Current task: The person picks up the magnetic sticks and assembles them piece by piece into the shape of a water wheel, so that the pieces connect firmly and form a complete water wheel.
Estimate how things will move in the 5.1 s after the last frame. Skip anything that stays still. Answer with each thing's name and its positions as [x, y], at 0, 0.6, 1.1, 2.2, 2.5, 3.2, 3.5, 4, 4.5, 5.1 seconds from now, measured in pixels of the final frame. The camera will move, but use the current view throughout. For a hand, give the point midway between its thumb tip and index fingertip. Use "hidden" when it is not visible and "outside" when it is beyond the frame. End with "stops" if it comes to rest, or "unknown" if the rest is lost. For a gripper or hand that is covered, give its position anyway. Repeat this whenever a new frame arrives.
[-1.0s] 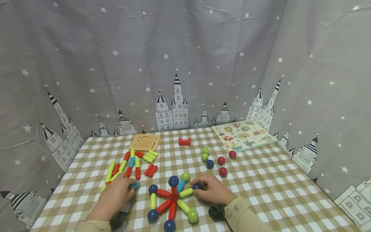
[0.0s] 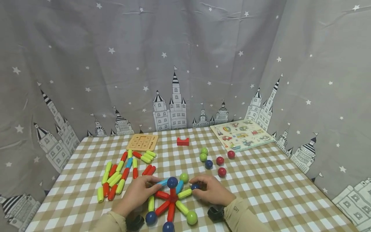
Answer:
blue magnetic stick: [163, 184] [164, 184] [166, 183] [152, 204] [152, 204] [152, 204] [152, 204] [152, 204] [151, 207] [156, 224]
red magnetic stick: [151, 171] [151, 171] [151, 171] [151, 171] [153, 173] [165, 179] [166, 184] [170, 186] [164, 186] [154, 200]
left hand: [155, 183] [155, 185] [158, 184] [142, 187] [147, 175] [157, 181] [159, 187] [161, 188] [156, 187] [138, 185]
right hand: [183, 186] [179, 183] [174, 182] [179, 182] [180, 182] [180, 182] [180, 181] [177, 183] [184, 194] [181, 184]

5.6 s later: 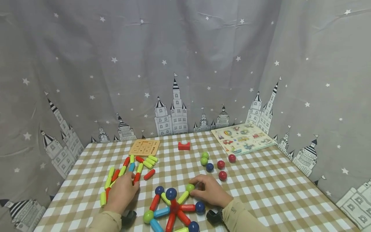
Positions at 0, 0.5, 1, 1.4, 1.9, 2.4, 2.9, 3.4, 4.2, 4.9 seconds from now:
red magnetic stick: [155, 202] [155, 202] [155, 202] [155, 202] [155, 202] [155, 202] [152, 219] [155, 225] stops
red magnetic stick: [137, 178] [141, 184] [167, 183] [171, 186] [172, 188] [173, 189] [160, 196] [158, 204] stops
red magnetic stick: [150, 175] [150, 175] [150, 175] [150, 175] [150, 175] [150, 175] [150, 175] [150, 175] [168, 181] [174, 188]
yellow-green magnetic stick: [140, 168] [145, 175] stops
left hand: [130, 182] [135, 188] [158, 185] [163, 189] [162, 190] [165, 191] [152, 197] [146, 175] [160, 181] [167, 190]

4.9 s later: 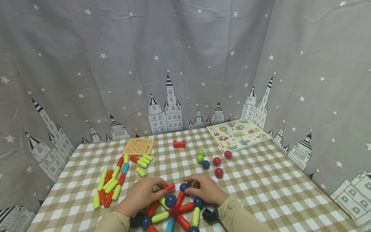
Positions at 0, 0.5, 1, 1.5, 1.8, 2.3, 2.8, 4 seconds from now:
red magnetic stick: [152, 229] [152, 229] outside hidden hidden hidden hidden hidden
red magnetic stick: [152, 209] [152, 209] [147, 219] [148, 225] stops
red magnetic stick: [169, 188] [171, 191] [156, 194] [152, 200] [152, 200] [152, 200] [152, 200] hidden
yellow-green magnetic stick: [140, 172] [140, 172] [140, 172] [140, 172] [143, 176] [159, 177] [172, 186] [173, 188]
left hand: [162, 190] [163, 191] [148, 194] [136, 179] [135, 174] [152, 179] [164, 187] [167, 188]

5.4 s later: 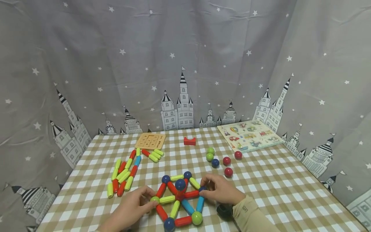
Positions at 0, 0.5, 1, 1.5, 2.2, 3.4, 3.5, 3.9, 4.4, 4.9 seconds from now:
blue magnetic stick: [201, 204] [201, 204] [201, 204] [201, 204] [201, 204] [201, 204] [201, 204] [201, 204] [200, 206] [198, 212]
red magnetic stick: [162, 213] [162, 214] [162, 214] [162, 214] [162, 214] [162, 214] [162, 214] [162, 214] [162, 215] [160, 205]
yellow-green magnetic stick: [177, 177] [177, 178] [177, 178] [177, 178] [177, 178] [177, 178] [177, 178] [177, 178] [180, 177] [185, 178]
yellow-green magnetic stick: [129, 183] [130, 182] [132, 182] [153, 190] [154, 194] [154, 194] [154, 194] [154, 194] [155, 192] [157, 185]
red magnetic stick: [121, 189] [121, 189] [121, 189] [121, 189] [120, 185] [166, 185] [166, 186] [167, 186] [168, 185] [168, 181]
blue magnetic stick: [137, 160] [137, 160] [146, 164] stops
left hand: [151, 198] [125, 186] [126, 185] [148, 190] [124, 182] [159, 184] [157, 185] [159, 226] [161, 225] [155, 210]
right hand: [193, 189] [193, 189] [193, 189] [193, 189] [193, 189] [193, 189] [193, 189] [193, 190] [196, 191] [217, 169]

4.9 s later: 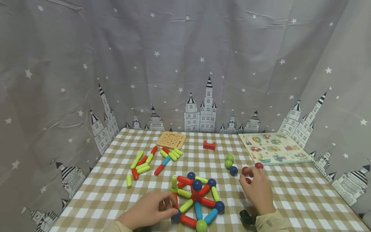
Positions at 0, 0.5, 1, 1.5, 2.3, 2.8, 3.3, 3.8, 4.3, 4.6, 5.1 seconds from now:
blue magnetic stick: [211, 216] [211, 216] [211, 216] [211, 216] [214, 211] [217, 204] stops
red magnetic stick: [188, 221] [189, 221] [189, 221] [189, 221] [193, 221] [200, 218] [200, 218] [200, 218] [200, 218] [200, 218] [205, 222]
red magnetic stick: [175, 202] [175, 202] [175, 202] [175, 202] [176, 204] [179, 207] [179, 207] [179, 207] [179, 207] [179, 207] [182, 215]
yellow-green magnetic stick: [201, 180] [202, 179] hidden hidden [198, 178] [195, 176] [195, 176] [195, 176] [195, 176] [195, 176] [191, 180]
yellow-green magnetic stick: [174, 182] [174, 182] [174, 184] [174, 185] [173, 187] [173, 191] [173, 191] [173, 191] [173, 191] [173, 191] [174, 201]
red magnetic stick: [185, 180] [185, 181] [183, 180] [181, 179] [185, 181] [186, 182] [186, 182] [186, 182] [186, 182] [186, 182] [187, 188]
red magnetic ball: [248, 181] [224, 175] [173, 171] [173, 176] [173, 179] [173, 182] [173, 182] [173, 182] [173, 182] [173, 182] [173, 191]
red magnetic stick: [159, 170] [159, 170] [159, 170] [159, 170] [159, 170] [159, 170] [158, 170] [159, 173] [177, 168] [182, 168] [181, 175]
left hand: [170, 206] [169, 183] [169, 185] [169, 185] [168, 190] [156, 179] [152, 171] [153, 172] [172, 170] [178, 170] [175, 177]
right hand: [234, 176] [215, 173] [164, 169] [168, 175] [213, 198] [210, 189] [210, 189] [210, 189] [210, 188] [211, 188] [212, 200]

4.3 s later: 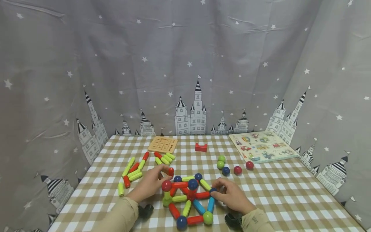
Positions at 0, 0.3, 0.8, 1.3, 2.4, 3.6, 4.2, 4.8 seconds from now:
blue magnetic stick: [211, 204] [211, 204] [213, 204] [212, 197] stops
red magnetic stick: [195, 220] [195, 220] [201, 224] [208, 220] [207, 220] stops
red magnetic stick: [174, 211] [174, 211] [177, 220] [185, 225] stops
yellow-green magnetic stick: [188, 179] [188, 179] [185, 183] [180, 185] stops
yellow-green magnetic stick: [167, 195] [167, 195] [168, 206] [172, 215] stops
red magnetic stick: [180, 185] [180, 185] [181, 191] [185, 196] stops
red magnetic ball: [166, 186] [166, 186] [167, 195] [172, 204] stops
red magnetic stick: [170, 172] [175, 172] [174, 179] [171, 186] stops
yellow-green magnetic stick: [121, 189] [121, 189] [121, 189] [121, 189] [148, 184] [183, 183] stops
left hand: [165, 174] [171, 173] [169, 181] [162, 189] [140, 184] [174, 182] [161, 216] [159, 192]
right hand: [204, 190] [205, 189] [206, 201] [208, 205] unknown

